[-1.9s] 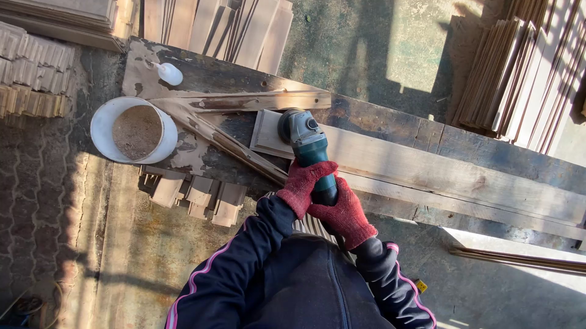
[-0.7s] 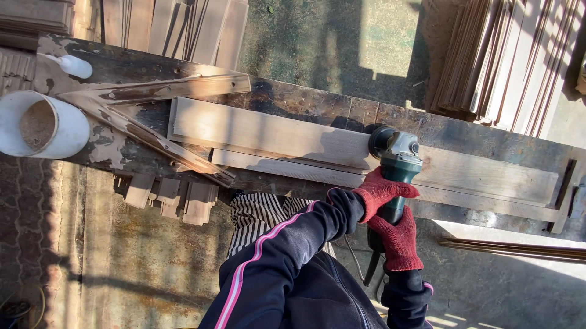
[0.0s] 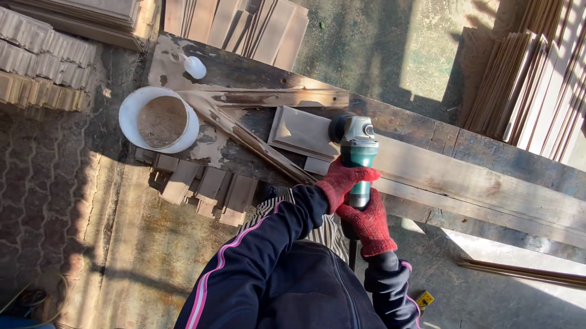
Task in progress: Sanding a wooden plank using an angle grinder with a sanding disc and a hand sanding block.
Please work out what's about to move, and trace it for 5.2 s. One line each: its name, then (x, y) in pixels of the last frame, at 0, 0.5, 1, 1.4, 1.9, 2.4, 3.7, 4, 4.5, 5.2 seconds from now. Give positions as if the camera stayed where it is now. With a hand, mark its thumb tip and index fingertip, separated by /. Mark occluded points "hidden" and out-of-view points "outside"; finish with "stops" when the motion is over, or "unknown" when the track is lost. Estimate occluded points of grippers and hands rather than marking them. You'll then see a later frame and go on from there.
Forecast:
teal angle grinder: (358, 155) (297, 144) (391, 164) (459, 188) (405, 175) (423, 180) (397, 168) (416, 174) (471, 191) (338, 160)
left hand: (378, 174)/(365, 160) (324, 156)/(306, 145) (413, 182)/(398, 168) (483, 209)/(462, 192) (434, 195)/(413, 181) (450, 200)/(430, 185) (423, 184)/(398, 174) (436, 191)/(415, 178) (498, 214)/(469, 196) (364, 171)/(346, 163)
right hand: (331, 205)/(352, 197) (285, 195)/(309, 174) (366, 211)/(384, 197) (424, 226)/(439, 223) (379, 220)/(396, 206) (394, 224)/(410, 213) (382, 218)/(397, 198) (398, 221)/(413, 206) (433, 229)/(447, 225) (329, 214)/(347, 193)

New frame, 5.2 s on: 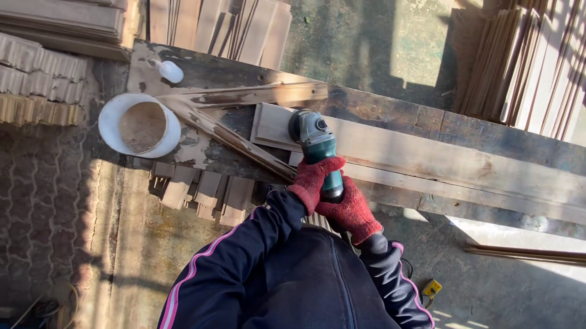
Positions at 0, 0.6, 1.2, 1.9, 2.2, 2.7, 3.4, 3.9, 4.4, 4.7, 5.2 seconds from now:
teal angle grinder: (319, 152) (293, 154) (416, 175) (286, 150) (288, 153) (393, 171) (314, 160) (355, 168) (305, 154) (348, 153) (460, 163)
left hand: (345, 162)/(328, 155) (317, 159)/(299, 158) (441, 191)/(420, 179) (313, 155)/(287, 159) (313, 155)/(292, 157) (417, 187)/(398, 176) (337, 171)/(322, 165) (382, 181)/(366, 174) (325, 161)/(311, 158) (369, 162)/(355, 158) (487, 179)/(460, 166)
right hand: (311, 207)/(331, 186) (289, 208)/(310, 182) (381, 224)/(401, 217) (285, 207)/(304, 178) (287, 207)/(306, 179) (370, 222)/(389, 210) (318, 216)/(332, 184) (340, 224)/(359, 202) (308, 208)/(325, 174) (345, 205)/(361, 180) (439, 209)/(449, 198)

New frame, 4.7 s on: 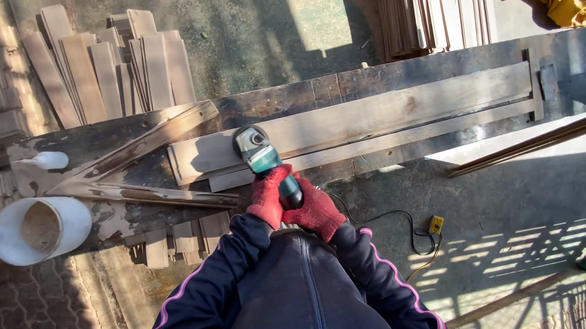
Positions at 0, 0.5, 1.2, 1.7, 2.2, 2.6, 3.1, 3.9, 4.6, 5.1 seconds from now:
teal angle grinder: (266, 165) (377, 129) (380, 125) (373, 126) (401, 131) (378, 139) (350, 152) (332, 148) (333, 141) (320, 136)
left hand: (289, 166)/(280, 165) (403, 135)/(380, 130) (409, 132)/(387, 128) (403, 132)/(379, 130) (428, 140)/(404, 135) (412, 145)/(386, 144) (385, 157)/(359, 155) (361, 149)/(341, 148) (367, 154)/(344, 145) (352, 147)/(330, 139)
right hand: (276, 218)/(291, 184) (374, 180)/(384, 164) (383, 175)/(389, 157) (376, 179)/(383, 159) (391, 183)/(402, 168) (378, 192)/(387, 174) (356, 203)/(364, 179) (341, 202)/(346, 174) (339, 196)/(346, 172) (325, 189)/(333, 169)

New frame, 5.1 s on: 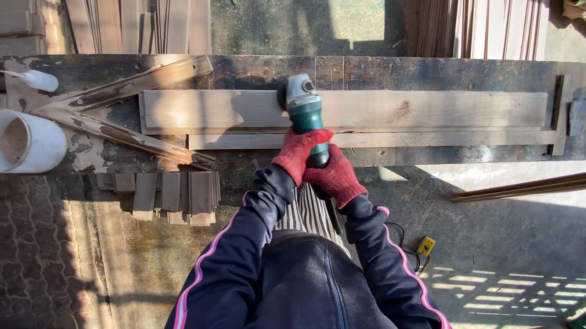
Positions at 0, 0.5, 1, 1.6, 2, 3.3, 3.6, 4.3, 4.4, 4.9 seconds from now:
teal angle grinder: (306, 117) (377, 117) (374, 120) (294, 124) (384, 122) (293, 138) (308, 142) (268, 137) (294, 130) (339, 122)
left hand: (336, 133)/(317, 123) (406, 140)/(385, 124) (400, 143)/(381, 128) (326, 137)/(309, 130) (409, 141)/(389, 128) (322, 150)/(305, 142) (334, 156)/(319, 146) (303, 142)/(281, 142) (326, 139)/(310, 133) (366, 134)/(347, 125)
right hand: (300, 174)/(316, 156) (356, 173)/(373, 157) (351, 176)/(368, 164) (292, 183)/(309, 160) (361, 174)/(377, 165) (287, 196)/(305, 172) (297, 200)/(317, 179) (270, 195)/(288, 163) (292, 185)/(310, 160) (326, 179)/(342, 160)

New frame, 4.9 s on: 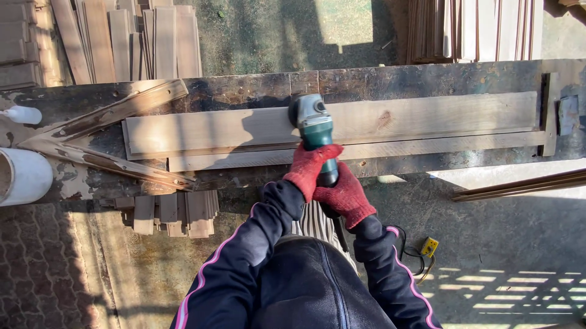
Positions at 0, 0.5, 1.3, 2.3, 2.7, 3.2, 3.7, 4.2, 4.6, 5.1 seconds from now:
teal angle grinder: (317, 135) (264, 134) (291, 146) (332, 151) (278, 158) (402, 129) (347, 147) (356, 147) (370, 154) (319, 156)
left hand: (344, 146)/(326, 137) (289, 140)/(280, 137) (318, 156)/(303, 151) (364, 162)/(341, 154) (310, 157)/(289, 158) (429, 145)/(406, 135) (378, 159)/(355, 152) (382, 163)/(364, 153) (395, 172)/(377, 161) (347, 169)/(329, 159)
right hand: (306, 194)/(324, 172) (271, 192)/(288, 160) (287, 208)/(309, 178) (323, 211)/(341, 182) (289, 215)/(303, 177) (381, 183)/(395, 172) (341, 203)/(357, 185) (338, 202)/(355, 186) (346, 206)/(364, 195) (311, 214)/(328, 192)

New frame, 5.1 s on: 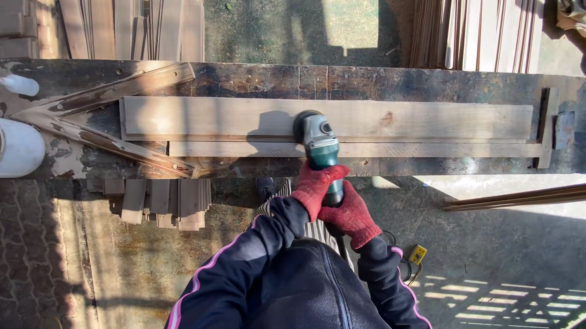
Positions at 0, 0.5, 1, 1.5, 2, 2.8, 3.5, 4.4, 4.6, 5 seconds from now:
teal angle grinder: (322, 154) (292, 156) (344, 156) (254, 151) (406, 152) (228, 157) (328, 137) (318, 147) (260, 152) (217, 158)
left hand: (351, 168)/(332, 158) (324, 164)/(303, 159) (372, 171)/(352, 160) (287, 153)/(274, 153) (435, 169)/(410, 159) (252, 164)/(240, 161) (355, 151)/(337, 143) (345, 161)/(328, 152) (284, 162)/(272, 157) (247, 162)/(231, 160)
right hand: (311, 213)/(329, 192) (290, 214)/(307, 188) (332, 215)/(348, 194) (267, 210)/(281, 171) (383, 207)/(399, 194) (227, 215)/(247, 185) (312, 194)/(329, 174) (305, 208)/(323, 187) (250, 215)/(273, 187) (212, 215)/(239, 181)

